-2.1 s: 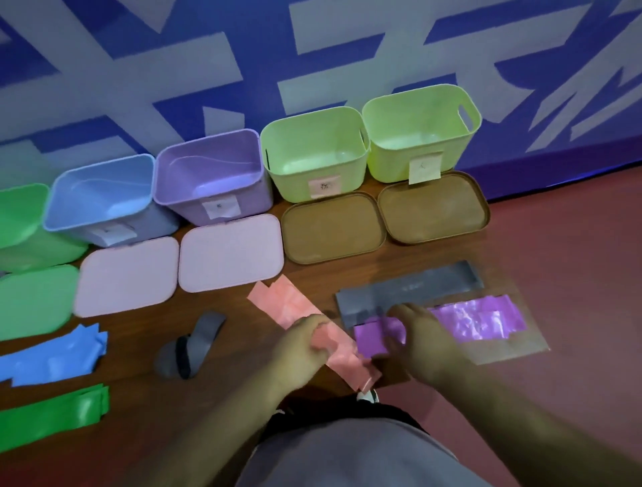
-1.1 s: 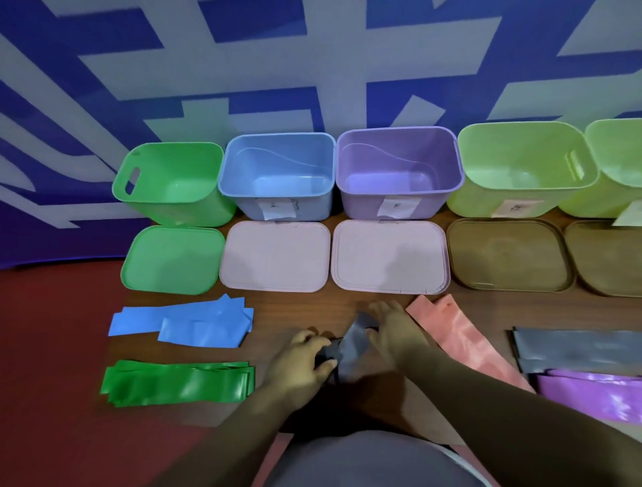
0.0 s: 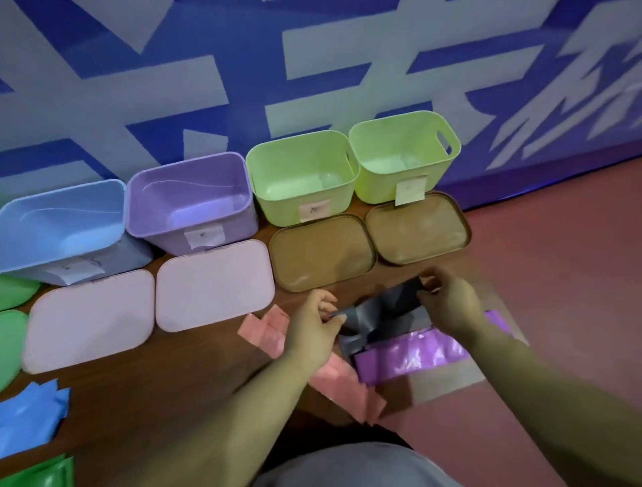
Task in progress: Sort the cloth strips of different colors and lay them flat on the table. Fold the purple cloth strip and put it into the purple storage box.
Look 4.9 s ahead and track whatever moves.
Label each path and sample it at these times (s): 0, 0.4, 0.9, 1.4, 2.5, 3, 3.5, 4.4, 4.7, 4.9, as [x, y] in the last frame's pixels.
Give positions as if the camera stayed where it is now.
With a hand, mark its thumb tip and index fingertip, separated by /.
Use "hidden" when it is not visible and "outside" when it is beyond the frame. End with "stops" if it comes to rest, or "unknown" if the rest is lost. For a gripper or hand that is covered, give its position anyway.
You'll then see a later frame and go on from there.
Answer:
gray cloth strip: [379, 310] [444, 303] [213, 439] stops
purple cloth strip: [423, 350] [423, 350] [423, 350] [446, 342] [409, 335] [311, 294] [276, 363] [279, 355] [262, 335] [234, 324]
purple cloth strip: hidden hidden hidden hidden hidden hidden [453, 357] [416, 369] [368, 350] [295, 348]
left hand: [341, 318]/[336, 304] [358, 344]/[349, 321] [338, 373]/[322, 351] [346, 380]/[338, 360] [376, 325]/[384, 316] [301, 296]/[300, 281] [250, 360]/[248, 352] [261, 348]/[259, 342] [231, 323]/[225, 312] [185, 310]/[175, 300]
right hand: [423, 296]/[421, 279] [433, 316]/[434, 301] [381, 359]/[368, 343] [388, 358]/[369, 349] [406, 323]/[402, 307] [336, 291]/[336, 279] [358, 358]/[352, 355] [372, 356]/[366, 344] [345, 330]/[339, 319] [289, 329]/[285, 318]

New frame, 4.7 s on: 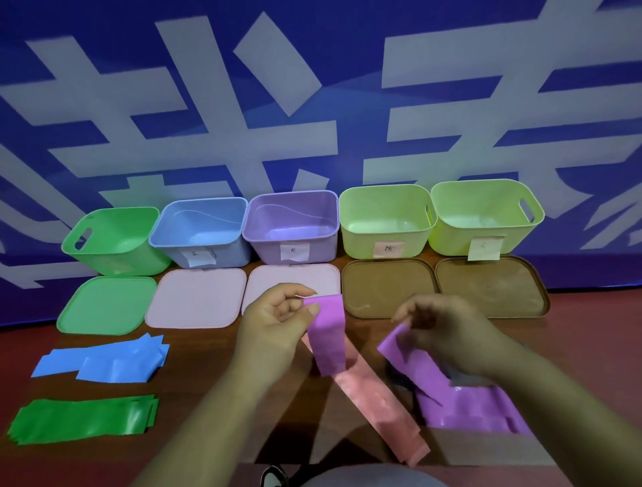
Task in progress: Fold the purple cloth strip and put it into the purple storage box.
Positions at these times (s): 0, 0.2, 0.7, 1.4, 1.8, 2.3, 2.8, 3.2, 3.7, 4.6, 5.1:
purple cloth strip: [327, 334] [301, 317] [175, 272] [124, 278] [139, 278] [149, 275] [156, 284] [185, 291] [279, 328] [349, 358] [357, 354]
purple cloth strip: [419, 367] [360, 337] [183, 301] [126, 290] hidden hidden hidden hidden hidden hidden hidden
purple cloth strip: hidden [424, 397] [424, 397] [424, 397] [424, 397] [424, 397] [424, 397] [424, 397] [424, 397] [424, 397] [536, 391]
left hand: [314, 306]/[315, 294] [289, 284]/[289, 273] [163, 229]/[157, 219] [103, 223]/[102, 217] [114, 217]/[118, 212] [120, 217]/[118, 212] [118, 227]/[129, 214] [180, 252]/[170, 236] [277, 299]/[277, 288] [345, 351]/[345, 346] [345, 346]/[353, 341]
right hand: [402, 341]/[398, 328] [359, 317]/[360, 306] [176, 244]/[166, 242] [112, 234]/[91, 225] [127, 228]/[114, 221] [143, 226]/[134, 221] [163, 227]/[161, 206] [197, 257]/[195, 244] [326, 314]/[326, 299] [430, 411]/[420, 384] [441, 385]/[430, 375]

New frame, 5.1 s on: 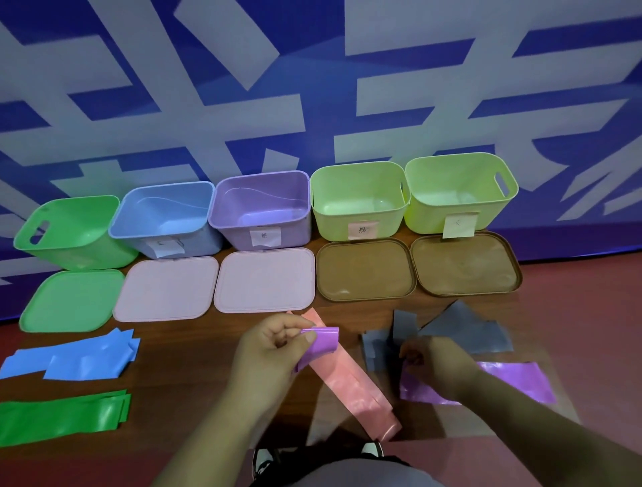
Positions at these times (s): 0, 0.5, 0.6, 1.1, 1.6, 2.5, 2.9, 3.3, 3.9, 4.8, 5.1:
purple cloth strip: [319, 344] [296, 339] [292, 339] [244, 337] [142, 287] [94, 292] [93, 288] [104, 286] [143, 296] [196, 339] [187, 343]
purple cloth strip: [487, 382] [374, 389] [339, 397] hidden outside [16, 279] [18, 289] hidden hidden hidden hidden
purple cloth strip: hidden hidden hidden [360, 387] [222, 403] [222, 403] [222, 403] [222, 403] [222, 403] [331, 398] [316, 400]
left hand: [308, 336]/[315, 331] [286, 326]/[292, 320] [282, 325]/[286, 319] [233, 296]/[233, 285] [136, 244]/[127, 232] [74, 236]/[98, 220] [74, 232]/[77, 217] [75, 232]/[87, 218] [141, 246]/[129, 227] [182, 321]/[183, 311] [171, 322]/[169, 311]
right hand: [411, 367]/[401, 357] [412, 354]/[398, 343] [406, 351]/[394, 343] [333, 309]/[331, 304] [168, 273]/[149, 260] [100, 236]/[83, 225] [111, 226]/[96, 219] [122, 219]/[110, 210] [164, 246]/[159, 225] [306, 374]/[305, 370] [286, 391]/[298, 384]

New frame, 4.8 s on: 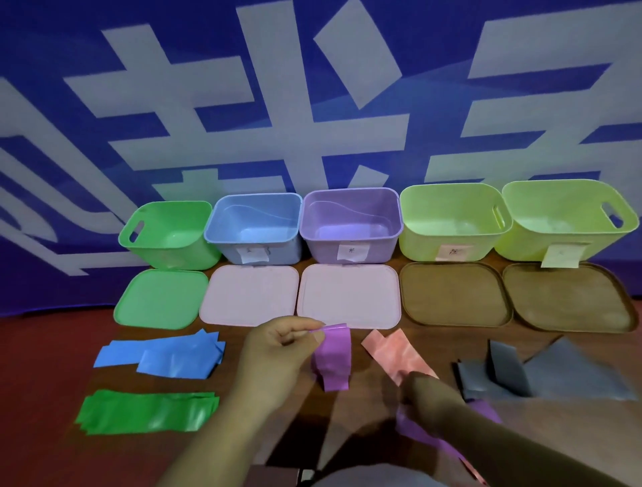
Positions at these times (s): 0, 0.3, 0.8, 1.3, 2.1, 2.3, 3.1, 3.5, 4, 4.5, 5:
purple cloth strip: [334, 356] [328, 359] [323, 319] [282, 273] [227, 287] [217, 283] [222, 278] [177, 279] [161, 304] [91, 276] [82, 298]
purple cloth strip: [436, 430] [430, 432] [392, 345] [239, 338] [149, 304] hidden hidden hidden hidden hidden hidden
left hand: [318, 336]/[321, 326] [310, 336]/[311, 325] [306, 279]/[308, 266] [273, 213]/[270, 200] [221, 212]/[217, 195] [203, 211]/[214, 196] [209, 207]/[194, 173] [179, 187]/[157, 148] [135, 206]/[114, 172] [95, 200]/[80, 166] [86, 196]/[77, 155]
right hand: [405, 400]/[401, 396] [397, 417]/[405, 411] [390, 323]/[393, 320] [305, 250]/[312, 241] [253, 222]/[243, 214] [246, 216]/[227, 211] [246, 196]/[241, 163] [216, 184]/[202, 159] [167, 172]/[154, 146] [103, 193]/[80, 176] [99, 205]/[90, 173]

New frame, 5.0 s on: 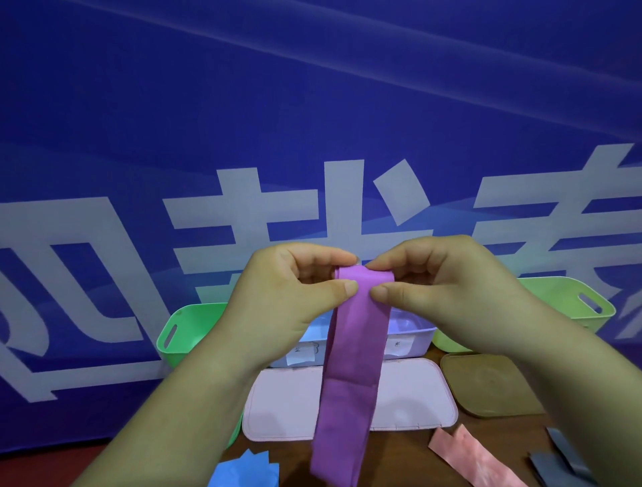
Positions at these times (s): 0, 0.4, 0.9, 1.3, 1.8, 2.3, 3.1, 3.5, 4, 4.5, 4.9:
purple cloth strip: [352, 370] [366, 341] [375, 359] [372, 355] [388, 345] [463, 325] [473, 325] [430, 344] [370, 334] [370, 330] [375, 311]
left hand: [353, 287]/[355, 258] [354, 289]/[360, 253] [352, 291]/[360, 273] [354, 287]/[363, 271] [368, 281]/[373, 268] [445, 267]/[446, 247] [463, 269]/[455, 247] [412, 269]/[412, 257] [374, 285]/[375, 256] [373, 271]/[371, 241] [370, 252]/[366, 228]
right hand: [372, 292]/[365, 271] [373, 283]/[369, 276] [369, 283]/[370, 288] [372, 281]/[369, 284] [390, 292]/[381, 261] [463, 271]/[460, 261] [473, 257]/[463, 256] [436, 282]/[425, 257] [387, 273]/[381, 265] [386, 259]/[383, 257] [385, 267]/[382, 235]

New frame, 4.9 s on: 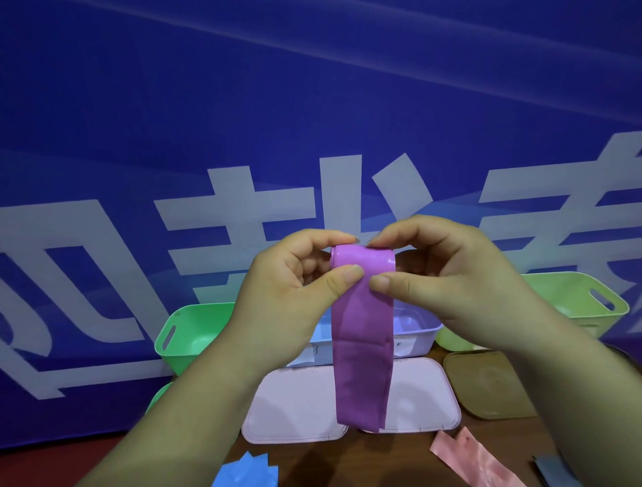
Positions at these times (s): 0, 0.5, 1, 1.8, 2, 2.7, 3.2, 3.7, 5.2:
left hand: [357, 269]/[355, 240] [358, 278]/[356, 242] [360, 278]/[357, 243] [365, 281]/[361, 246] [362, 288]/[360, 246] [357, 281]/[353, 244] [355, 277]/[352, 241] [353, 283]/[352, 246] [353, 278]/[348, 242]
right hand: [374, 286]/[371, 249] [376, 281]/[371, 251] [380, 280]/[373, 252] [377, 276]/[376, 250] [376, 273]/[375, 249] [372, 284]/[370, 241] [372, 273]/[371, 244] [378, 277]/[366, 249] [376, 277]/[369, 246]

